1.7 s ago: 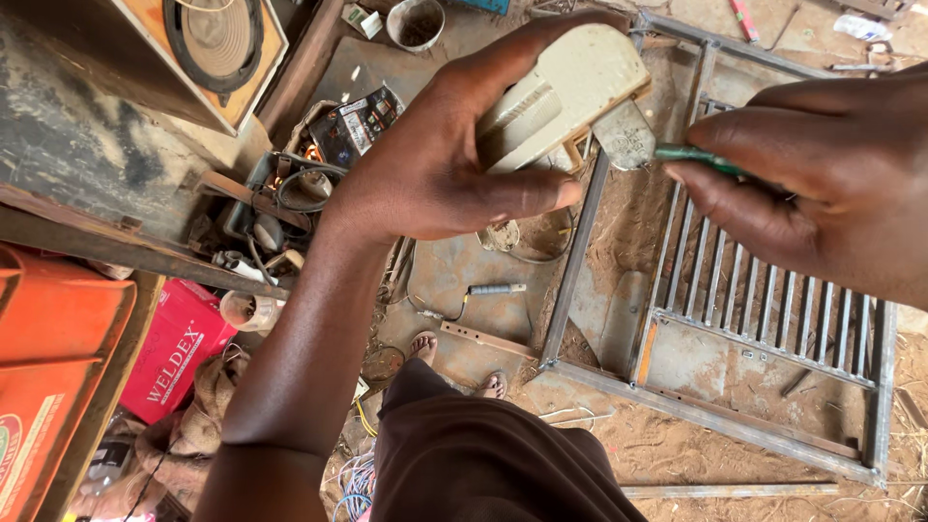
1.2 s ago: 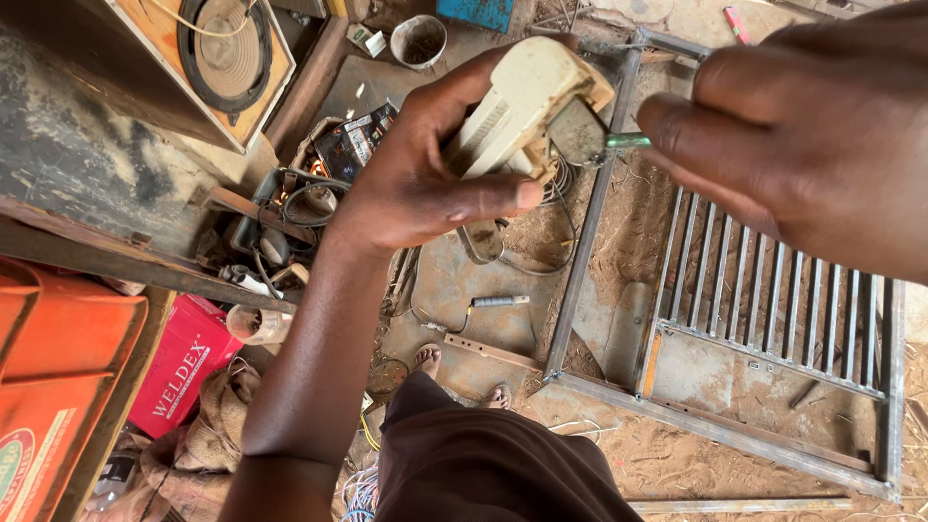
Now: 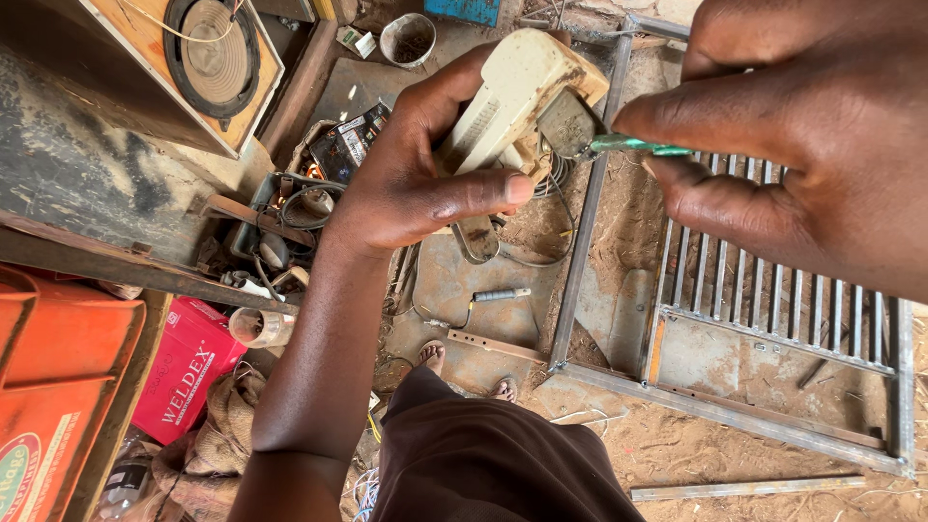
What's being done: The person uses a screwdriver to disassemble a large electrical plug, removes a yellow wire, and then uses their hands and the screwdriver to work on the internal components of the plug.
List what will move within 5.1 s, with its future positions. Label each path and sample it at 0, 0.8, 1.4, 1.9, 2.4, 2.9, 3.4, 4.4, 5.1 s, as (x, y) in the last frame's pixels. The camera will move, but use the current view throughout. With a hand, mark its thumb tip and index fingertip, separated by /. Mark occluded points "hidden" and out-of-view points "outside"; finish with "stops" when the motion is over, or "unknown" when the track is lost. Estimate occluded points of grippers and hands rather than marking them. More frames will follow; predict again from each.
cream ceramic plug with metal prongs: (522, 107) (512, 132) (534, 143) (537, 131) (517, 268) (516, 282) (506, 259) (502, 244) (502, 242)
green screwdriver: (638, 145) (646, 163) (675, 180) (677, 163) (574, 262) (569, 289) (576, 265) (555, 248) (583, 242)
left hand: (530, 198)/(520, 63) (531, 206)/(532, 78) (557, 224)/(560, 75) (561, 200)/(568, 60) (529, 287)/(529, 248) (526, 304)/(522, 257) (522, 284)/(516, 230) (516, 269)/(515, 223) (520, 279)/(516, 212)
right hand: (669, 221)/(633, 139) (638, 192)/(641, 164) (654, 216)/(664, 230) (664, 185)/(652, 164) (567, 258)/(566, 266) (562, 288)/(568, 305) (559, 269)/(560, 272) (559, 249)/(563, 247) (569, 257)/(563, 242)

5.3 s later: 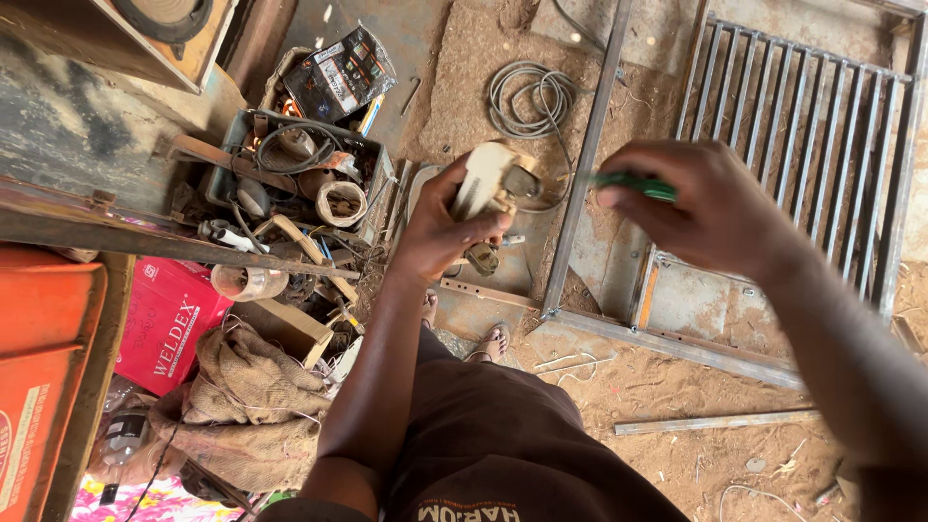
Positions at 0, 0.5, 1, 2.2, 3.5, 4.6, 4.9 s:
cream ceramic plug with metal prongs: (490, 194) (493, 201) (505, 213) (532, 231) (550, 223) (583, 259) (613, 279)
green screwdriver: (632, 184) (554, 216) (575, 204) (584, 255) (608, 239) (610, 316) (628, 329)
left hand: (513, 225)/(501, 156) (505, 225)/(494, 158) (513, 234)/(509, 177) (538, 236)/(535, 186) (557, 222)/(568, 192) (587, 274)/(617, 239) (619, 289)/(647, 255)
right hand: (600, 206)/(600, 203) (519, 216)/(524, 201) (547, 200)/(552, 202) (553, 255)/(560, 264) (575, 242)/(578, 247) (593, 296)/(590, 301) (613, 313)/(607, 317)

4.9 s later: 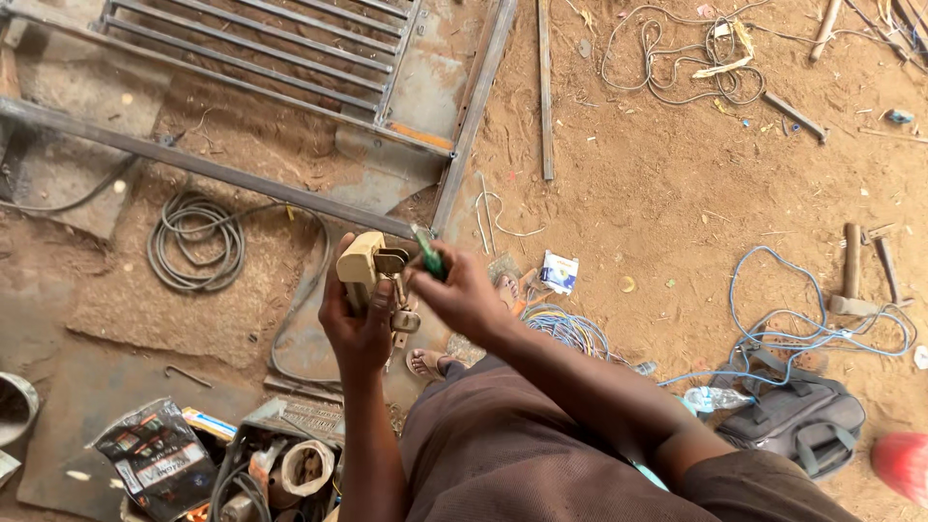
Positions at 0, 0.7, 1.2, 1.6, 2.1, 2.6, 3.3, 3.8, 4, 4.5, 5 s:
cream ceramic plug with metal prongs: (373, 278) (419, 204) (374, 225) (380, 222) (380, 228) (387, 246) (384, 250) (389, 247) (393, 250) (412, 247) (416, 241)
green screwdriver: (429, 254) (464, 190) (431, 200) (419, 216) (424, 206) (426, 205) (427, 205) (426, 225) (436, 206) (451, 216) (448, 231)
left hand: (382, 277)/(349, 237) (429, 206)/(405, 171) (381, 225)/(353, 195) (391, 221)/(364, 193) (392, 229)/(351, 196) (396, 251)/(353, 214) (395, 252)/(348, 214) (398, 250)/(351, 213) (404, 257)/(358, 217) (422, 253)/(381, 213) (424, 246)/(388, 205)
right hand: (411, 269)/(417, 273) (449, 214)/(450, 215) (413, 218)/(409, 208) (407, 235)/(404, 227) (411, 232)/(405, 226) (408, 230)/(406, 228) (406, 232)/(404, 232) (413, 249)/(412, 251) (416, 238)/(413, 240) (434, 240)/(434, 241) (436, 254)/(435, 252)

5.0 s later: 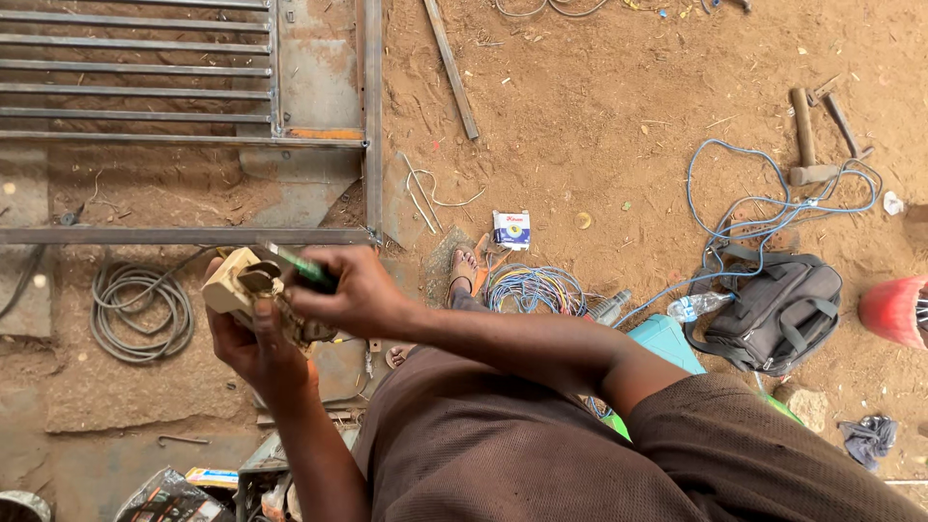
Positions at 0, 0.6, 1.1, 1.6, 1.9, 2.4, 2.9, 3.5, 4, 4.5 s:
cream ceramic plug with metal prongs: (258, 294) (251, 291) (295, 245) (335, 200) (355, 169) (353, 125) (324, 138) (291, 174) (243, 182) (214, 178)
green screwdriver: (302, 267) (297, 247) (343, 207) (387, 182) (400, 157) (401, 118) (425, 150) (375, 163) (296, 173) (271, 116)
left hand: (258, 302)/(219, 263) (254, 297)/(210, 264) (304, 244)/(259, 216) (344, 200)/(303, 172) (369, 168)/(331, 136) (363, 129)/(330, 94) (326, 130)/(306, 109) (290, 170)/(273, 149) (252, 179)/(232, 156) (213, 163)/(196, 158)
right hand: (294, 297)/(295, 293) (283, 278)/(284, 277) (326, 238)/(327, 239) (369, 201)/(363, 195) (380, 171)/(377, 172) (379, 136)/(380, 140) (404, 156)/(412, 167) (345, 184)/(344, 167) (275, 193)/(277, 184) (259, 143)/(270, 148)

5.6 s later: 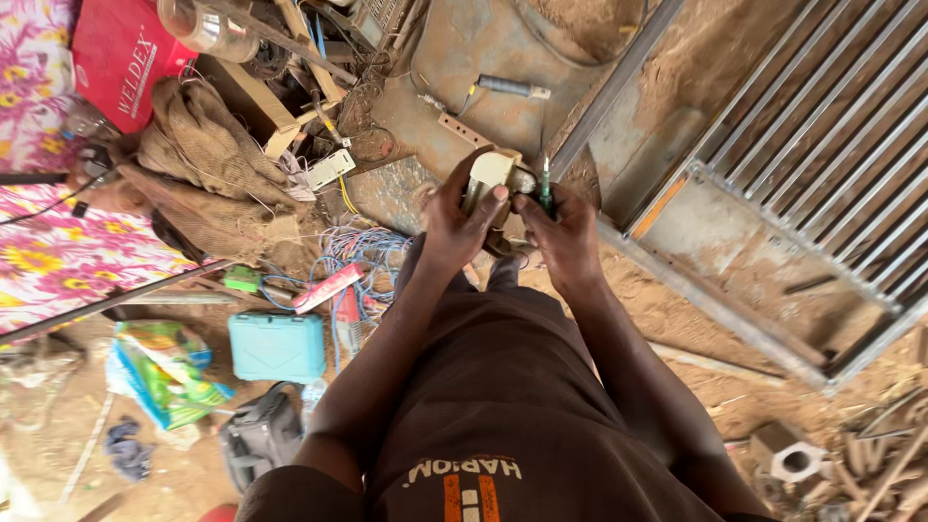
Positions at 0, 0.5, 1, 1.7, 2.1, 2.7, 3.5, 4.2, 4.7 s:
cream ceramic plug with metal prongs: (496, 186) (392, 146) (304, 160) (276, 192) (252, 158) (258, 133) (237, 160) (243, 181) (259, 181)
green screwdriver: (545, 184) (446, 141) (368, 143) (328, 162) (310, 129) (298, 82) (278, 160) (286, 166) (263, 146)
left hand: (506, 186)/(490, 147) (393, 144)/(394, 115) (309, 161)/(295, 128) (279, 186)/(260, 174) (260, 155)/(232, 139) (253, 121)/(250, 113) (224, 154)/(230, 148) (226, 177)/(249, 166) (250, 177)/(258, 168)
right hand: (518, 202)/(518, 205) (422, 159)/(424, 163) (355, 161)/(354, 170) (315, 188)/(320, 187) (297, 157)/(301, 158) (298, 114)/(296, 113) (276, 169)/(249, 155) (286, 161)/(257, 162) (258, 166)/(235, 139)

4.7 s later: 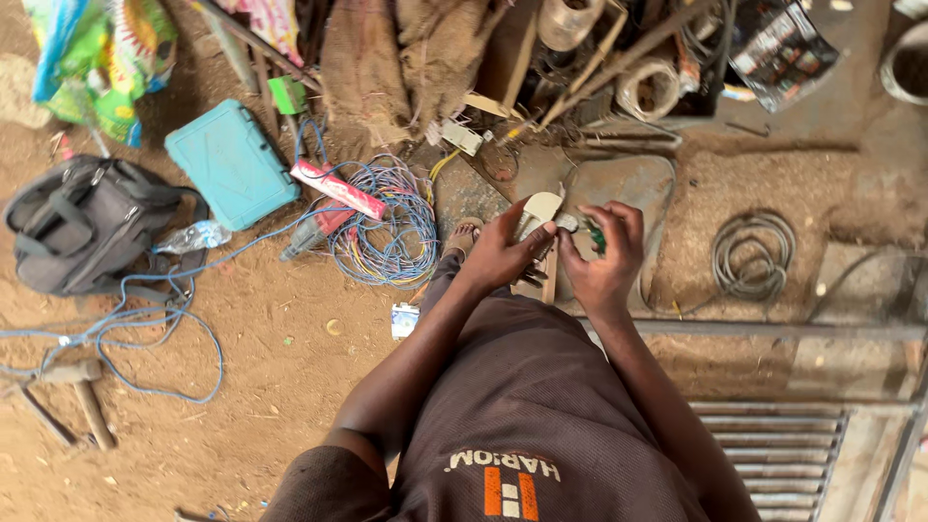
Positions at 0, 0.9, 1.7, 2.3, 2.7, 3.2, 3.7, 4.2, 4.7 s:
cream ceramic plug with metal prongs: (541, 220) (608, 236) (737, 217) (821, 132) (783, 173) (693, 205) (664, 203) (637, 217) (630, 226)
green screwdriver: (594, 235) hidden (707, 269) (849, 217) (784, 195) hidden hidden hidden hidden
left hand: (553, 226)/(541, 203) (622, 250)/(613, 197) (748, 233)/(744, 176) (848, 127)/(811, 129) (799, 154)/(769, 173) (692, 185)/(674, 201) (567, 84)/(575, 73) (561, 86)/(568, 80) (576, 79)/(574, 80)
right hand: (565, 226)/(587, 207) (613, 250)/(603, 255) (723, 233)/(703, 226) (840, 201)/(829, 204) (807, 187)/(772, 179) (710, 214)/(678, 205) (676, 207)/(647, 197) (653, 218)/(619, 214) (648, 229)/(616, 226)

